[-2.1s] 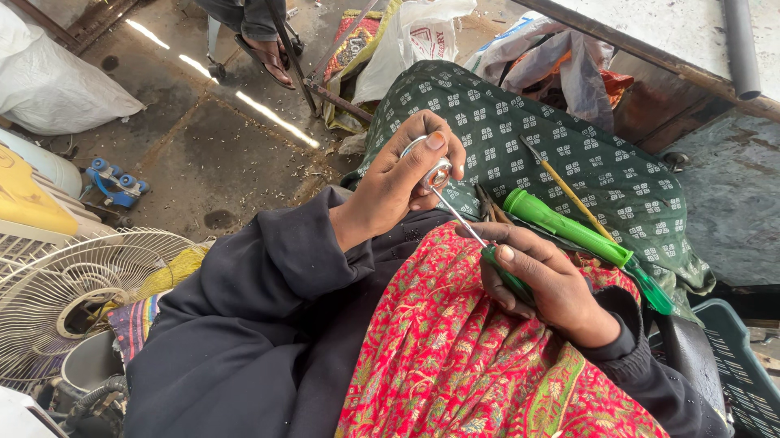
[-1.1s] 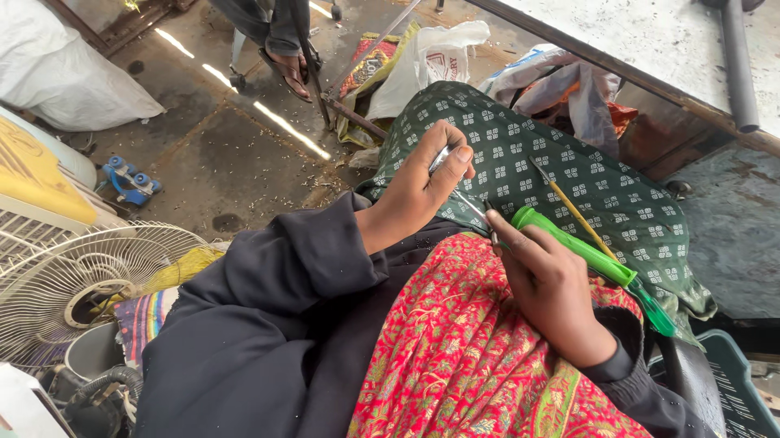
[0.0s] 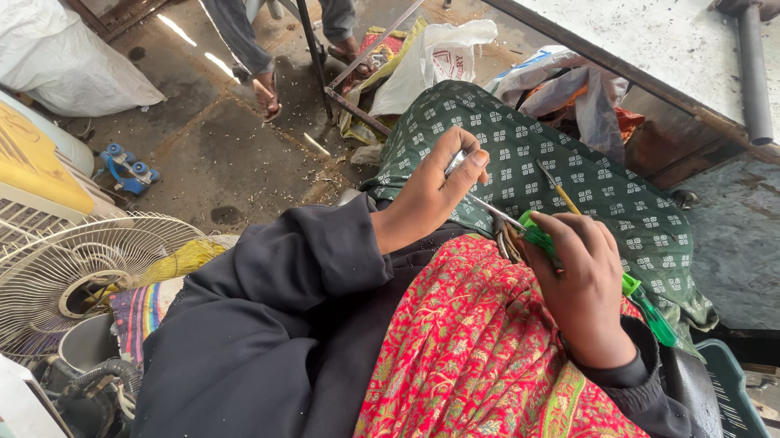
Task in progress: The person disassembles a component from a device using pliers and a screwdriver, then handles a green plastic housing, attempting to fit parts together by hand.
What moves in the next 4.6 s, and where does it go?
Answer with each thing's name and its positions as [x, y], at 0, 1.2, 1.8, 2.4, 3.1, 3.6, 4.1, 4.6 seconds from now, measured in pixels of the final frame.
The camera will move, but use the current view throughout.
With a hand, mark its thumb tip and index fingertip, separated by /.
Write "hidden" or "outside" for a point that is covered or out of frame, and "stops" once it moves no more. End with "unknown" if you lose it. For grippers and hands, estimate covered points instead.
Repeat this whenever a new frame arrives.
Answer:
short green-handled screwdriver: [526, 231] [517, 233] [522, 229] [520, 225] [517, 220] [517, 217] [508, 221] [512, 232]
left hand: [483, 159]/[479, 161] [480, 159]/[479, 162] [482, 166]/[475, 171] [480, 161]/[474, 166] [471, 158]/[469, 163] [464, 144]/[466, 160] [466, 145]/[465, 166] [472, 158]/[467, 170]
right hand: [525, 241]/[534, 218] [522, 247]/[528, 230] [523, 240]/[528, 222] [518, 238]/[529, 224] [514, 228]/[522, 213] [517, 226]/[519, 210] [513, 227]/[506, 215] [525, 223]/[500, 228]

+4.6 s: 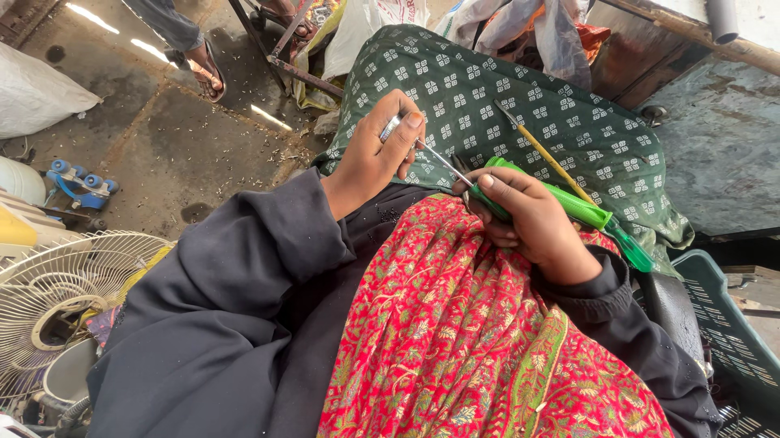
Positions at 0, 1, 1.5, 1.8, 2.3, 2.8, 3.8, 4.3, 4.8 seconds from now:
silver flashlight reflector: [394, 129] [394, 128] [398, 129] [398, 132] [398, 135] [411, 146] [428, 150] [443, 161] [446, 165]
short green-handled screwdriver: [475, 190] [476, 182] [474, 182] [462, 173] [468, 181] [475, 178] [484, 178] hidden hidden
left hand: [416, 118]/[415, 131] [416, 118]/[417, 131] [417, 122]/[418, 133] [417, 124]/[419, 134] [417, 121]/[420, 132] [410, 128]/[417, 132] [429, 135]/[433, 136] [452, 163]/[461, 161] [449, 161]/[459, 155]
right hand: [487, 179]/[462, 188] [468, 189]/[468, 170] [469, 190]/[468, 167] [472, 192]/[465, 168] [466, 193]/[471, 173] [476, 189]/[479, 169] [472, 184]/[479, 151] [460, 184]/[459, 156] [462, 183]/[461, 156]

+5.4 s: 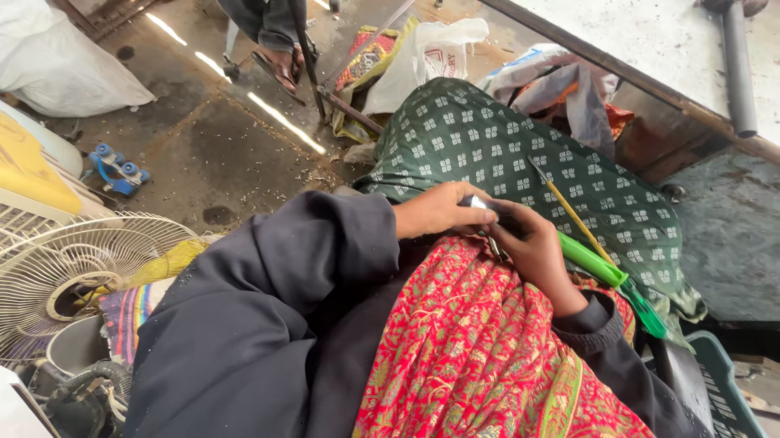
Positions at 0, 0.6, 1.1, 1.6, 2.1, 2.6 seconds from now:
silver flashlight reflector: [475, 206] [456, 202] [459, 192] [505, 172] hidden hidden
small round LED circuit board: hidden [495, 211] [518, 210] [526, 211] [509, 217] [535, 218]
small silver ring cap: [495, 211] [492, 211] [521, 211] [512, 219] [501, 202] [479, 190]
left hand: [490, 217]/[496, 213] [465, 195]/[487, 196] [462, 185]/[477, 179] [486, 206]/[497, 180] [494, 211]/[500, 200] [476, 190]/[487, 187]
right hand: [489, 227]/[490, 203] [506, 213]/[490, 194] [520, 204]/[509, 199] [535, 197]/[510, 199] [519, 205]/[495, 194] [537, 216]/[519, 192]

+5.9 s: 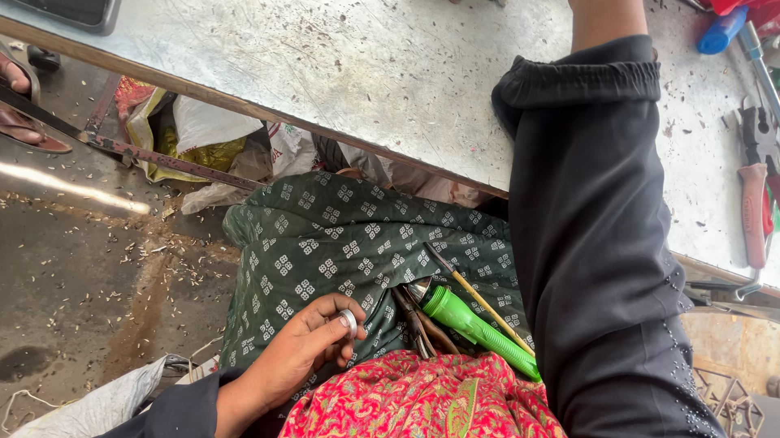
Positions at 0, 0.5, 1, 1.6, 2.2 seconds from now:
small silver ring cap: [346, 322] [349, 329] [378, 163] hidden hidden
left hand: [347, 319]/[359, 318] [347, 328]/[357, 324] [376, 147]/[355, 127] [388, 27]/outside [390, 26]/[364, 1]

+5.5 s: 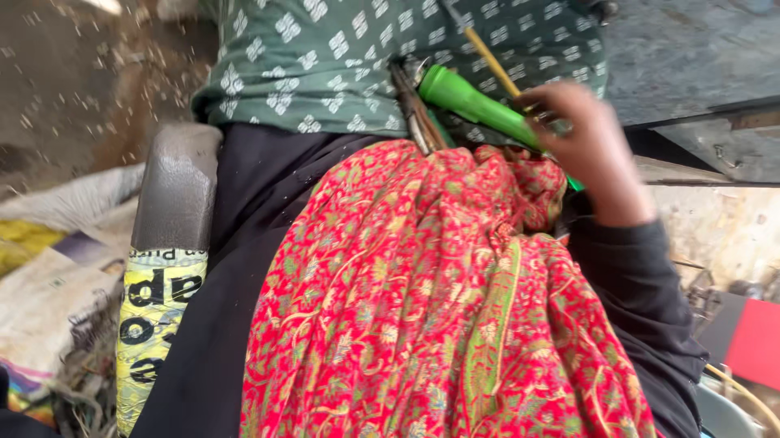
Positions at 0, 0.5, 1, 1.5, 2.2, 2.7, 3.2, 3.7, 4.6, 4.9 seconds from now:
silver flashlight reflector: [414, 71] [414, 71] [437, 108] hidden hidden [467, 106] stops
green plastic flashlight housing: [487, 111] [586, 144] outside [683, 221] [711, 148] [748, 256] [755, 273] [698, 137] [719, 151] [677, 138]
dark cylindrical battery: hidden hidden [628, 249] hidden hidden [428, 103] [428, 103] hidden hidden hidden
right hand: [528, 122]/[524, 96] [551, 148]/[546, 128] [608, 225]/[588, 172] [560, 192]/[564, 166] [629, 132]/[616, 109] [536, 173]/[555, 125] [532, 178]/[546, 138] [620, 144]/[637, 108] [662, 112]/[671, 106] [675, 104]/[665, 102]

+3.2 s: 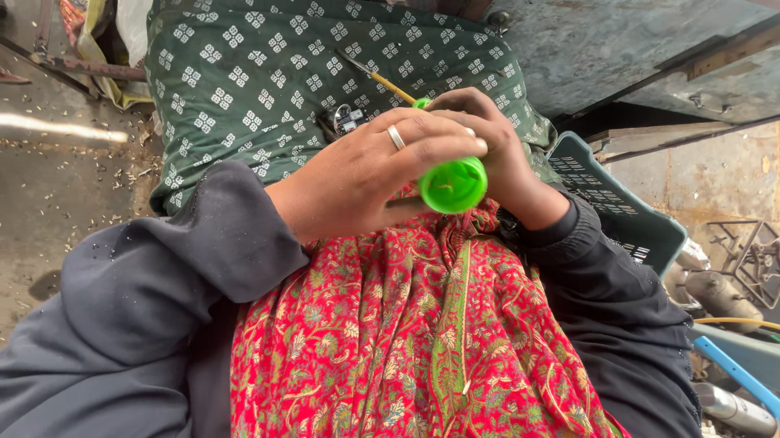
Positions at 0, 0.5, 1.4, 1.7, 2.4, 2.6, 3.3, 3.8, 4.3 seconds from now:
green plastic flashlight housing: [448, 173] [412, 76] [459, 80] [465, 83] [479, 90] [475, 92] [553, 106] [516, 138] [464, 107]
dark cylindrical battery: [325, 124] hidden hidden hidden [347, 80] [332, 71] [375, 83] [397, 123] [360, 108]
left hand: [438, 215]/[476, 153] [355, 81]/[331, 41] [359, 128]/[357, 104] [348, 113]/[350, 105] [365, 68]/[370, 64] [354, 55]/[357, 49] [420, 93]/[417, 62] [456, 137]/[461, 99] [374, 107]/[373, 92]
right hand: [432, 159]/[426, 120] [483, 103]/[487, 67] [516, 63]/[525, 55] [536, 52]/[531, 53] [561, 37]/[536, 55] [550, 43]/[532, 60] [560, 29]/[524, 80] [536, 41]/[502, 80] [531, 46]/[523, 68]

